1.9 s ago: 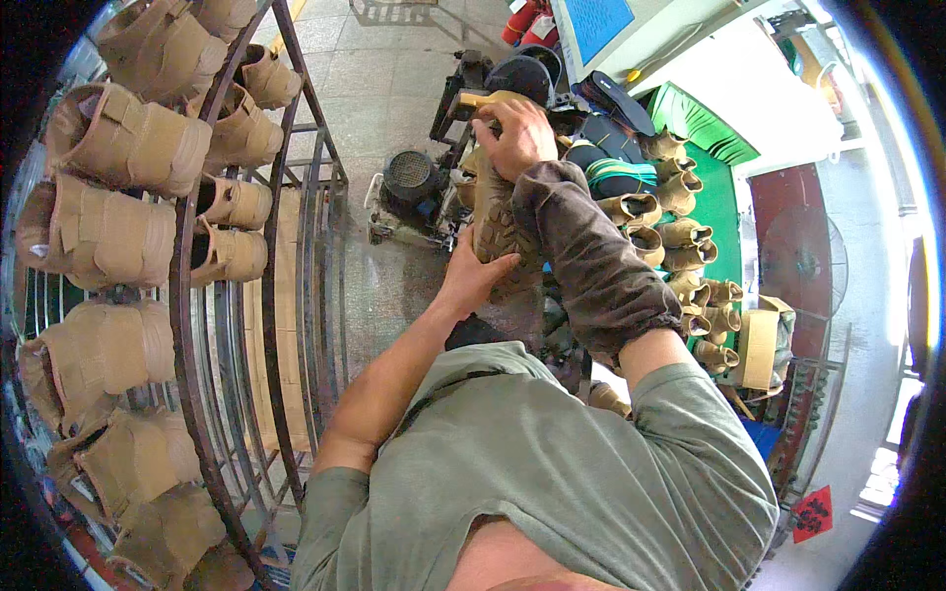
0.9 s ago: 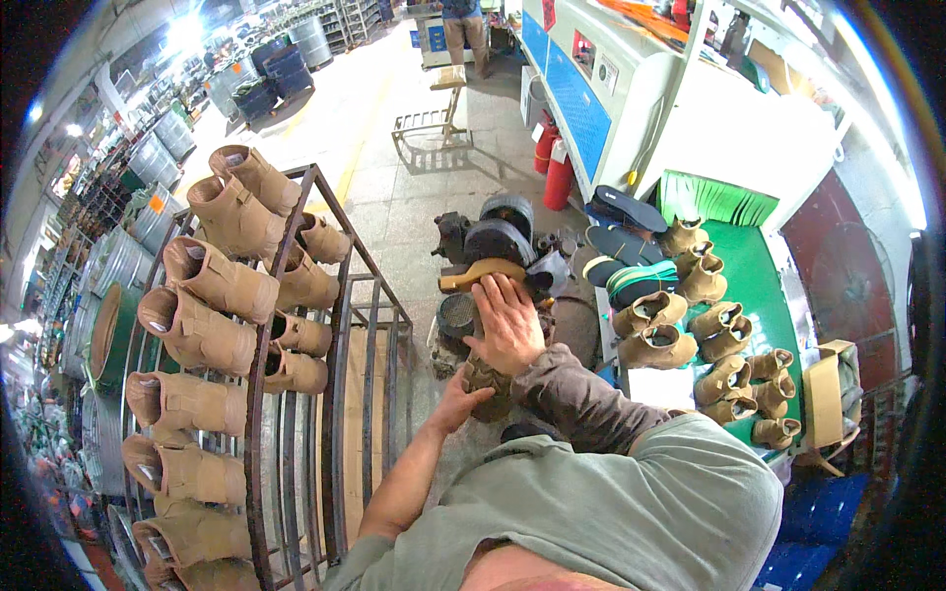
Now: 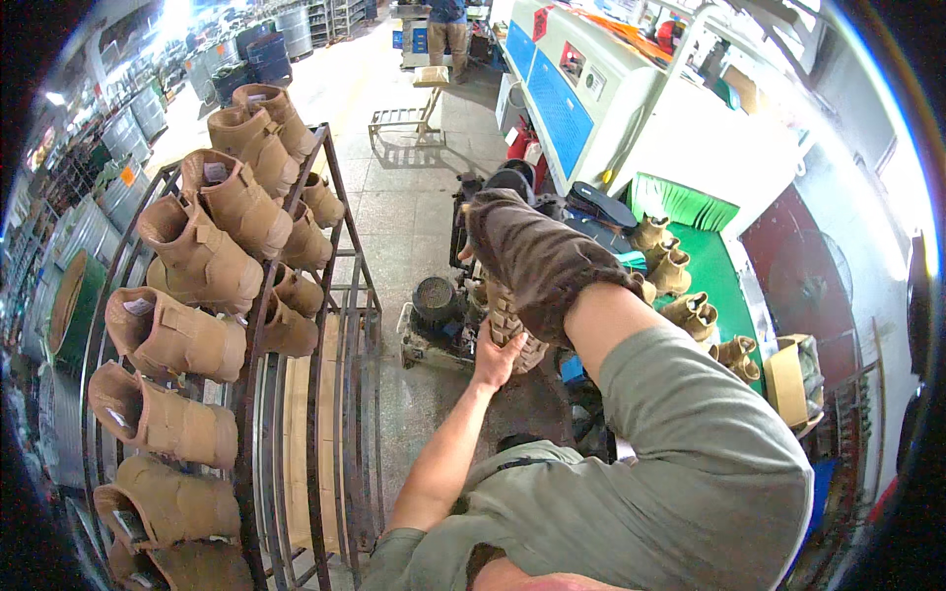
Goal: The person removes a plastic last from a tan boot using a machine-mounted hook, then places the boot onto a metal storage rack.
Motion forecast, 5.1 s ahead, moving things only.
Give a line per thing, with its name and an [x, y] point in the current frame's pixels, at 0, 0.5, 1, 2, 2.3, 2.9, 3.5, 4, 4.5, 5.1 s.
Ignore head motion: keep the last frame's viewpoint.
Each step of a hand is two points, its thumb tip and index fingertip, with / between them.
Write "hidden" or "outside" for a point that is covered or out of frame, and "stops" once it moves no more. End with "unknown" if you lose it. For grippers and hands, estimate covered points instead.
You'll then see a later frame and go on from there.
tan boot: [506, 313] [519, 318] [531, 346] [365, 376] [291, 355] [281, 384] stops
tan boot: hidden hidden hidden hidden hidden hidden [733, 430] [728, 400] [671, 332] [531, 319]
gray-green plastic last: hidden hidden [506, 276] [431, 466] outside hidden hidden hidden hidden hidden
left hand: [522, 335]/[507, 316] [527, 354]/[495, 324] [511, 402]/[497, 359] [493, 528]/[425, 493] outside [446, 445]/[435, 430] [461, 407]/[449, 400] [583, 364]/[588, 362] [624, 286]/[622, 275] [534, 383]/[504, 342]
right hand: [465, 262]/[491, 250] [470, 261]/[485, 245] [539, 336]/[552, 301] [397, 368]/[387, 351] [290, 374]/[286, 341] [554, 369]/[552, 348] [733, 420]/[745, 418] [767, 392]/[763, 390] [737, 274]/[715, 268] [568, 249]/[540, 252]

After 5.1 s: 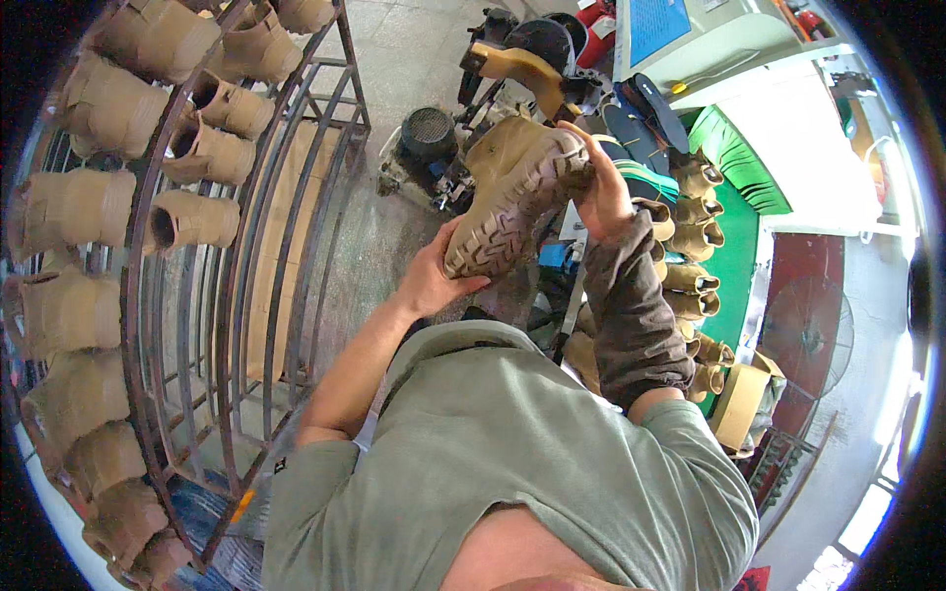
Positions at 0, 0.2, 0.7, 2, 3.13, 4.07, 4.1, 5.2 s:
tan boot: [514, 199] [507, 172] [512, 150] [474, 169] [498, 187] [300, 296] [260, 315] [190, 283]
gray-green plastic last: hidden hidden hidden hidden hidden [384, 275] [335, 323] hidden
left hand: [487, 280]/[470, 215] [494, 253]/[470, 198] [516, 211]/[494, 177] [470, 230]/[470, 193] [498, 265]/[480, 217] [450, 344]/[423, 282] [417, 387]/[381, 326] [376, 312]/[372, 302]
right hand: [598, 137]/[560, 123] [557, 95]/[542, 98] [516, 51]/[529, 50] [464, 114]/[487, 68] [489, 157]/[525, 126] [377, 288]/[354, 260] [352, 289]/[327, 262] [677, 351]/[688, 347]

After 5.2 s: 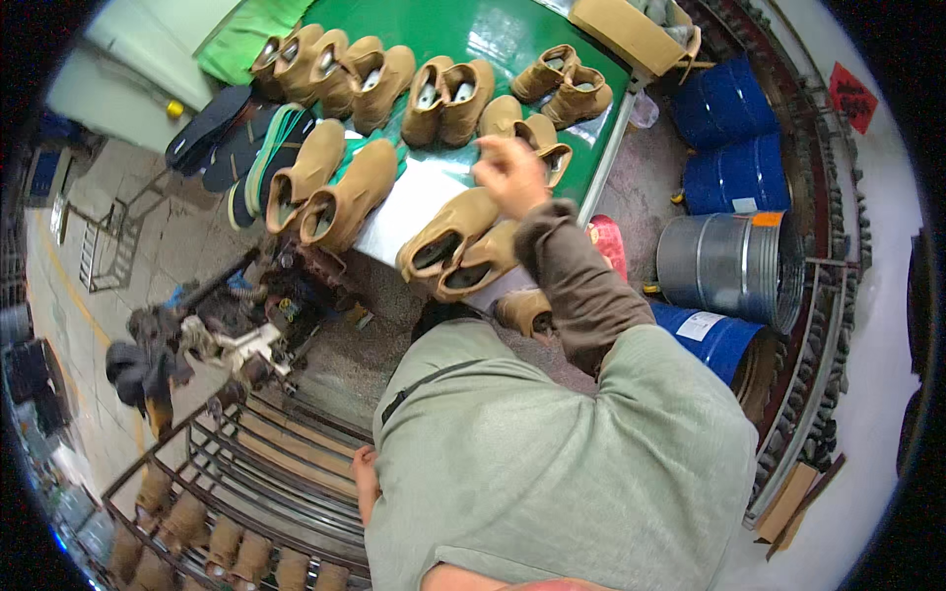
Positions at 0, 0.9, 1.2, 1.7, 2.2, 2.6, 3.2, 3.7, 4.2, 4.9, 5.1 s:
tan boot: [578, 98] [568, 115] [348, 321] [253, 435] [221, 410] [219, 417] [239, 440] [236, 445] [236, 418] [280, 381] [321, 358]
gray-green plastic last: hidden [594, 79] hidden hidden hidden hidden hidden hidden hidden [207, 391] [219, 389]
left hand: [375, 451]/[368, 447] [349, 285]/[342, 260] [307, 375]/[291, 295] [319, 450]/[267, 445] [235, 438]/[222, 414] [245, 442]/[229, 417] [266, 441]/[238, 420] [273, 436]/[244, 416] [266, 419]/[241, 398] [342, 404]/[299, 386] [242, 421]/[246, 388]
right hand: [478, 169]/[480, 144] [600, 94]/[601, 101] [324, 176]/[305, 186] [173, 415]/[174, 404] [150, 402]/[145, 380] [165, 403]/[156, 393] [188, 437]/[160, 435] [222, 452]/[175, 457] [181, 436]/[164, 383] [290, 390]/[258, 335] [344, 349]/[323, 315]

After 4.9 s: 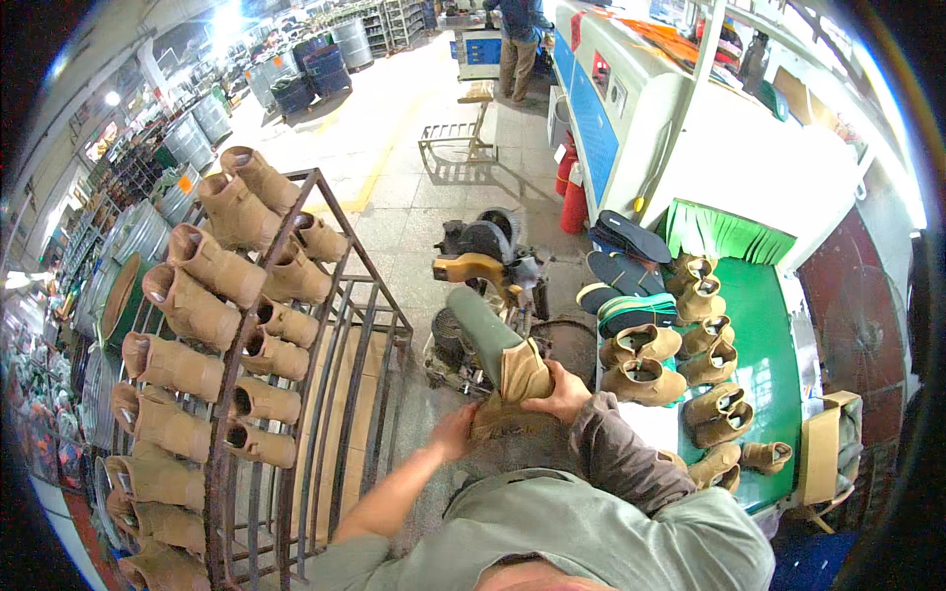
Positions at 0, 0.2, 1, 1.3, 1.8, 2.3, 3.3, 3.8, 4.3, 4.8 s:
tan boot: [513, 392] [534, 418] [263, 493] [252, 486] stops
tan boot: [766, 457] [766, 457] [766, 457] [766, 457] [766, 457] [759, 460] [584, 384] [475, 357] [466, 340] [451, 348]
gray-green plastic last: [482, 325] [489, 337] outside outside hidden hidden hidden hidden hidden hidden
left hand: [491, 448]/[486, 406] [465, 365]/[485, 361] outside [400, 577]/[368, 568] [412, 529]/[405, 519] [480, 431]/[473, 419] [513, 462]/[531, 391] [487, 417]/[461, 376] [468, 367]/[463, 348] [451, 386]/[449, 356]
right hand: [524, 405]/[545, 363] [548, 434]/[556, 406] [300, 502]/[284, 477] [274, 500]/[259, 466] [550, 405]/[551, 382] [750, 462]/[764, 462] [634, 302]/[603, 306] [490, 293]/[497, 293] [463, 255]/[467, 248] [451, 290]/[459, 274]

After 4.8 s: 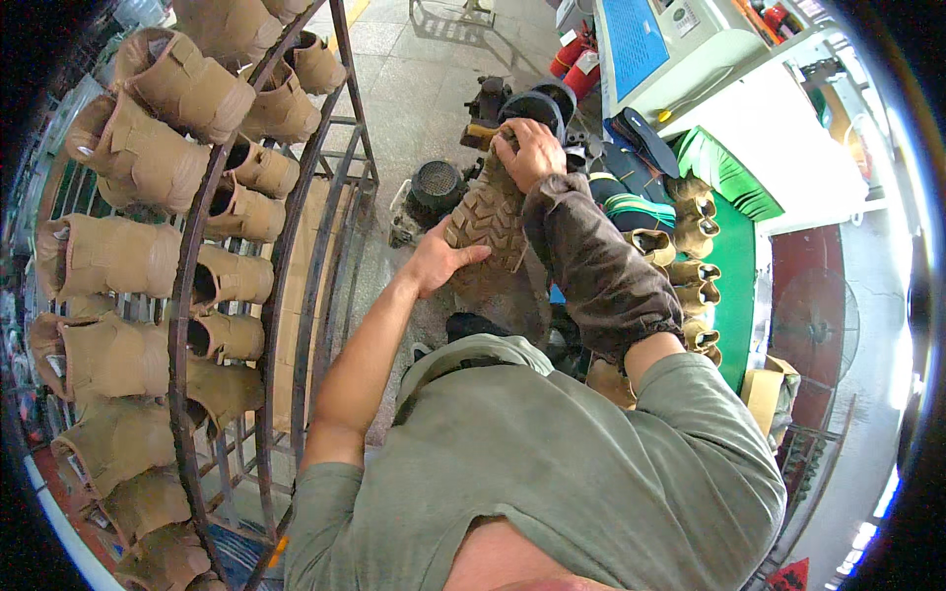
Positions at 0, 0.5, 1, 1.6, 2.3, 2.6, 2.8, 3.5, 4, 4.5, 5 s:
tan boot: [492, 207] [490, 230] [490, 239] [505, 242] [526, 346] [377, 424] [288, 465] [231, 443] stops
tan boot: hidden hidden hidden hidden hidden hidden hidden hidden [663, 433] [692, 443] [611, 308]
gray-green plastic last: hidden hidden hidden hidden [544, 193] [426, 383] outside hidden hidden hidden hidden
left hand: [489, 251]/[481, 214] [481, 267]/[469, 224] [505, 273]/[481, 226] [527, 298]/[484, 248] [563, 198]/[563, 192] [488, 448]/[462, 393] outside/[324, 581] [414, 425]/[404, 407] [501, 335]/[499, 311] [593, 350]/[604, 339] [570, 336]/[580, 291]
right hand: [498, 140]/[508, 124] [477, 188]/[504, 134] [476, 193]/[510, 141] [491, 215]/[511, 160] [525, 360]/[515, 330] [449, 389]/[428, 372] [327, 457]/[304, 427] [455, 380]/[445, 354] [658, 444]/[668, 444] [714, 435]/[715, 439] [682, 245]/[664, 244]

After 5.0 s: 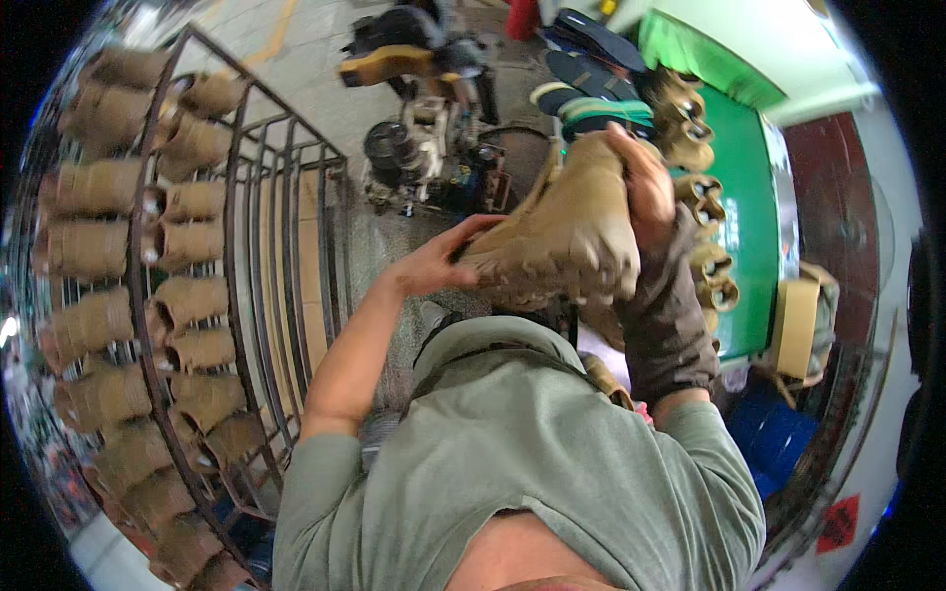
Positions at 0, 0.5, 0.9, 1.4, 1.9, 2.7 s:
tan boot: [565, 229] [417, 161] [411, 148] [404, 163] [386, 181] [447, 144]
left hand: [488, 277]/[504, 219] [437, 225]/[396, 180] [416, 176]/[397, 155] [407, 191]/[393, 164] [389, 207]/[378, 173] [487, 228]/[431, 172]
right hand: [616, 130]/[593, 135] [408, 66]/[404, 76] [381, 57]/[395, 47] [369, 88]/[377, 69] [356, 122]/[354, 83] [403, 72]/[438, 49]

